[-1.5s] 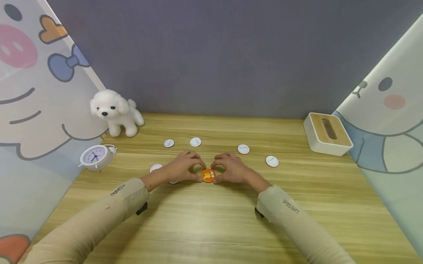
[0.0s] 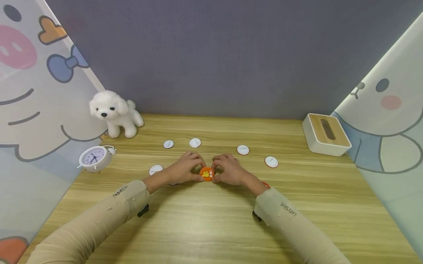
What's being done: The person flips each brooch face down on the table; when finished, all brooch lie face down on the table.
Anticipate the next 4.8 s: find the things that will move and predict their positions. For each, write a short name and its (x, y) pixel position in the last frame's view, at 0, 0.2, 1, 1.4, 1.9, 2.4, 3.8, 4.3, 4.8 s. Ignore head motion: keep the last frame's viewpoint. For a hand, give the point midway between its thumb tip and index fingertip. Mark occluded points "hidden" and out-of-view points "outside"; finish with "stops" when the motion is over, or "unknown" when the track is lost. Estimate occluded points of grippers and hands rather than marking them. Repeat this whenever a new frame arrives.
left hand: (203, 178) (204, 177) (199, 180) (198, 178) (205, 177) (221, 175) (259, 192) stops
right hand: (212, 181) (212, 179) (212, 181) (213, 179) (216, 173) (235, 169) (269, 193) stops

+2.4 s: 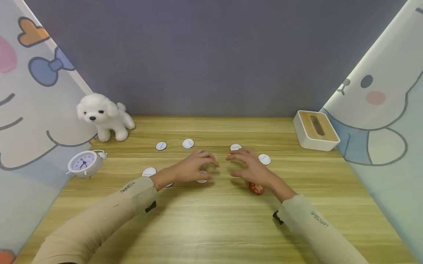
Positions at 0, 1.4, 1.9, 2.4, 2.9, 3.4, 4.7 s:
left hand: (215, 175) (253, 190) (255, 191) (256, 190) (257, 189) (257, 188) (254, 188)
right hand: (228, 169) (263, 190) stops

